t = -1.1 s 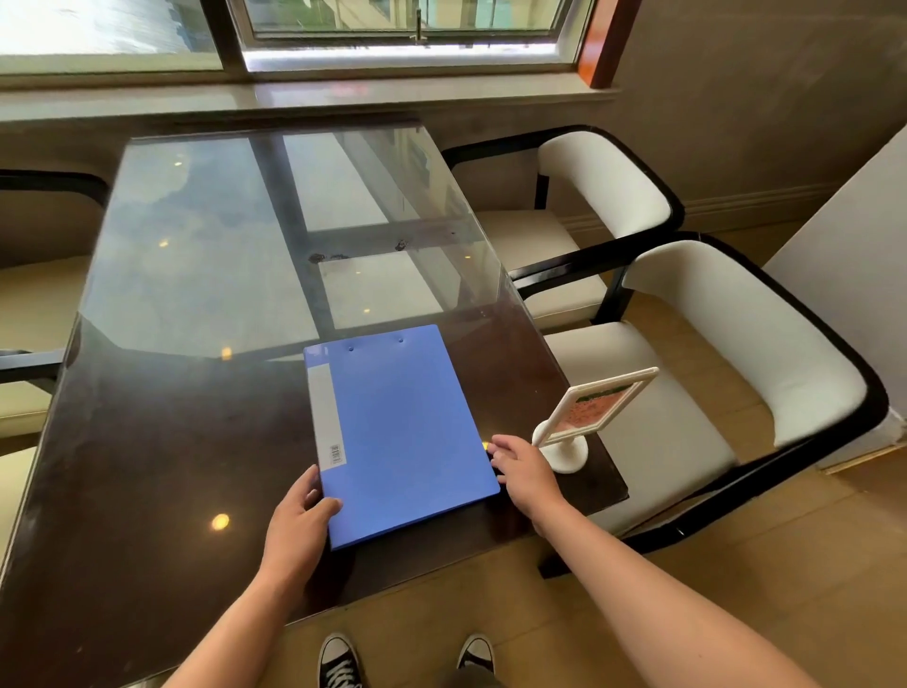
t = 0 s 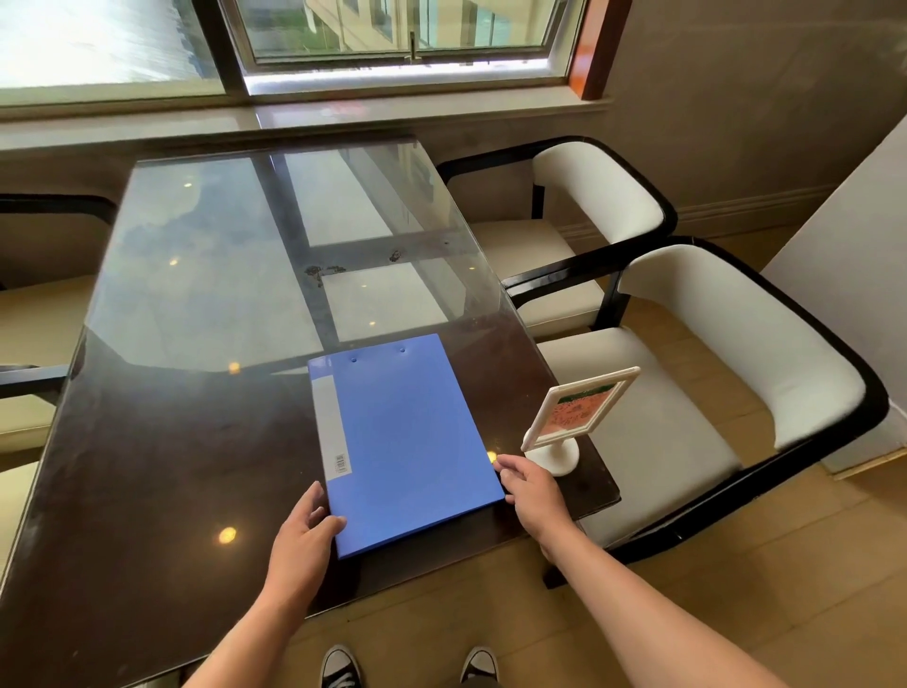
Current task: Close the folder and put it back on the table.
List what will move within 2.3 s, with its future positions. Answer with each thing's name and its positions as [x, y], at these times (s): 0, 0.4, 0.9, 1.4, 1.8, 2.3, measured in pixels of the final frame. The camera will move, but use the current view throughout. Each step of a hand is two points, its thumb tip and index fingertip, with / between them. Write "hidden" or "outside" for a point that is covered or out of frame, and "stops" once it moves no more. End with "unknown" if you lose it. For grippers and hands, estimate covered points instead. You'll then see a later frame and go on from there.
left hand: [337, 516]/[324, 476] [345, 518]/[349, 476] [340, 517]/[321, 478] [356, 513]/[356, 476] [360, 516]/[355, 475] [351, 511]/[328, 481]

